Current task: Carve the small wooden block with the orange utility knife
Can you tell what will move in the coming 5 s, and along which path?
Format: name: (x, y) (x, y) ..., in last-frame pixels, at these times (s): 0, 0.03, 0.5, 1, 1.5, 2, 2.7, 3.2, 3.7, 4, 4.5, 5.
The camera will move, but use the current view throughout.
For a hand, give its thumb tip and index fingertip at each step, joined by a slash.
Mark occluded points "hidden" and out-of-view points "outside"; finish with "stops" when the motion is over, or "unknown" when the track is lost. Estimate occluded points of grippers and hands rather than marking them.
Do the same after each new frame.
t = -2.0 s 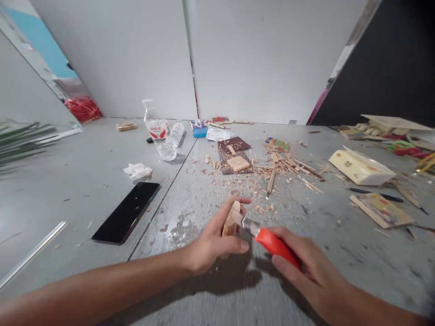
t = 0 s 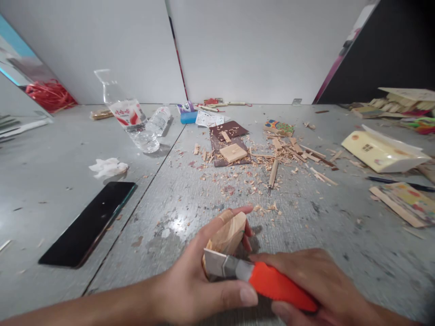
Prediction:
orange utility knife: (264, 279) (263, 277) (263, 281) (263, 280) (263, 279) (263, 277) (262, 273) (262, 271) (262, 271) (262, 270) (264, 272) (264, 273)
left hand: (257, 320)/(247, 209) (258, 314)/(247, 211) (260, 321)/(250, 213) outside/(252, 212) outside/(252, 214) (272, 320)/(251, 211) (273, 314)/(247, 207) (272, 308)/(245, 203) (276, 305)/(248, 206) (273, 303)/(248, 207) (260, 293)/(251, 210) (261, 292)/(253, 213)
right hand: (271, 303)/(252, 267) (270, 305)/(251, 269) (269, 302)/(266, 298) (271, 302)/(261, 290) (262, 294)/(260, 283) (260, 289)/(264, 281) (260, 287)/(266, 276) (259, 288)/(262, 274) (262, 285)/(263, 267) (261, 286)/(263, 269) (262, 285)/(265, 279) (261, 289)/(266, 279)

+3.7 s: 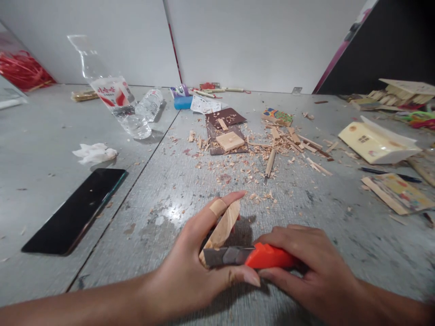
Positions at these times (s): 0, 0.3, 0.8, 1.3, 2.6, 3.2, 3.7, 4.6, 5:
orange utility knife: (257, 256) (257, 256) (258, 257) (258, 258) (259, 260) (259, 260) (259, 261) (258, 268) (258, 266)
left hand: (272, 289)/(245, 194) (268, 287)/(245, 195) (255, 277)/(248, 197) (256, 276)/(250, 201) (257, 279)/(250, 205) (255, 279)/(250, 206) (258, 282)/(251, 205) (265, 325)/(253, 207) (271, 306)/(255, 207)
right hand: (257, 269)/(258, 253) (256, 270)/(258, 254) (256, 269)/(259, 263) (255, 272)/(260, 264) (258, 274)/(261, 266) (257, 277)/(262, 272) (257, 277)/(259, 267) (261, 294)/(258, 276) (259, 284)/(262, 270)

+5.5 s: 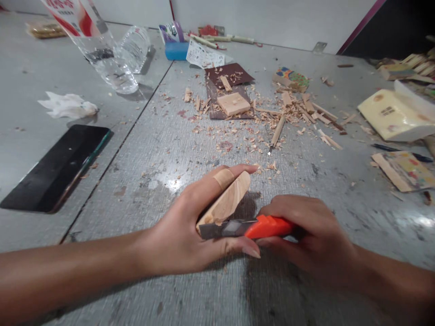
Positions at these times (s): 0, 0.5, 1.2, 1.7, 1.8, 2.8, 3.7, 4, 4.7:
left hand: (274, 263)/(261, 171) (272, 271)/(262, 172) (268, 260)/(265, 176) (273, 272)/(267, 180) (273, 271)/(265, 180) (261, 260)/(260, 179) (261, 254)/(260, 178) (260, 255)/(258, 178) (259, 251)/(253, 176)
right hand: (258, 241)/(260, 229) (257, 241)/(260, 229) (255, 240)/(259, 234) (256, 244)/(260, 237) (255, 244)/(260, 237) (254, 248)/(261, 240) (254, 249)/(260, 239) (255, 249)/(261, 241) (255, 251)/(264, 241)

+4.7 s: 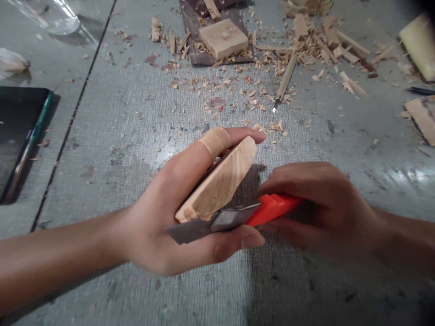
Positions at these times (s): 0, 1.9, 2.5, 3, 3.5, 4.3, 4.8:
small wooden block: (219, 183) (224, 166) (224, 166) (224, 166) (224, 166) (255, 227) (235, 170)
orange utility knife: (258, 210) (268, 170) (263, 174) (264, 179) (329, 140) (323, 164) (290, 201)
right hand: (258, 228)/(268, 216) (265, 188)/(276, 194) (261, 195)/(272, 198) (261, 196)/(272, 202) (318, 163)/(309, 180) (300, 189)/(302, 190) (296, 218)/(281, 205)

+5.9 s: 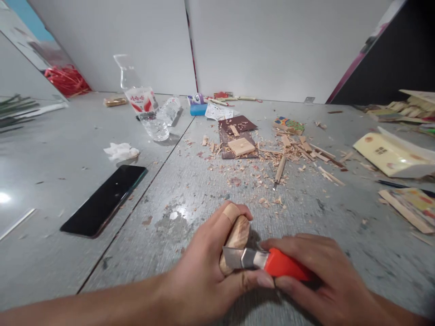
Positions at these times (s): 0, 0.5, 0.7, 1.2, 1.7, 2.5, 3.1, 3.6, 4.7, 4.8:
small wooden block: (235, 242) (233, 245) (237, 276) (231, 241) (233, 241) (234, 246) (235, 248) (234, 248) (231, 241) (230, 240)
orange utility knife: (275, 263) (272, 260) (280, 284) (282, 251) (273, 256) (272, 267) (272, 270) (272, 267) (273, 259) (273, 257)
left hand: (282, 283)/(253, 228) (276, 272)/(250, 233) (302, 321)/(263, 242) (269, 265)/(250, 226) (279, 279)/(248, 215) (290, 301)/(251, 223) (282, 305)/(257, 233) (283, 297)/(254, 235) (274, 275)/(243, 230) (272, 270)/(241, 231)
right hand: (278, 278)/(264, 252) (273, 276)/(263, 248) (276, 296)/(265, 264) (275, 259)/(275, 251) (268, 268)/(269, 264) (266, 281)/(268, 273) (267, 283)/(269, 273) (266, 282)/(270, 272) (265, 273)/(269, 261) (268, 260)/(273, 256)

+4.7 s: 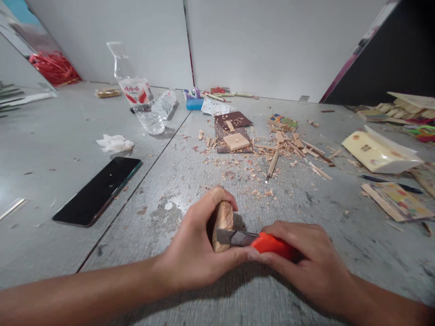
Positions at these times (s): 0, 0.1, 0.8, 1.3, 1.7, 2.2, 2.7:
small wooden block: (223, 226) (222, 226) (228, 232) (237, 236) (238, 235) (228, 227) (226, 228)
orange utility knife: (262, 243) (262, 241) (266, 237) (266, 237) (266, 237) (265, 240) (266, 231)
left hand: (262, 255)/(235, 217) (260, 251)/(233, 217) (249, 257)/(244, 215) (248, 237)/(262, 227) (243, 256)/(265, 247) (245, 245)/(248, 223) (245, 257)/(250, 221)
right hand: (254, 255)/(258, 245) (257, 243)/(263, 241) (257, 247)/(264, 249) (258, 248)/(260, 247) (260, 246)/(266, 249) (258, 251)/(263, 253) (258, 240)/(265, 244)

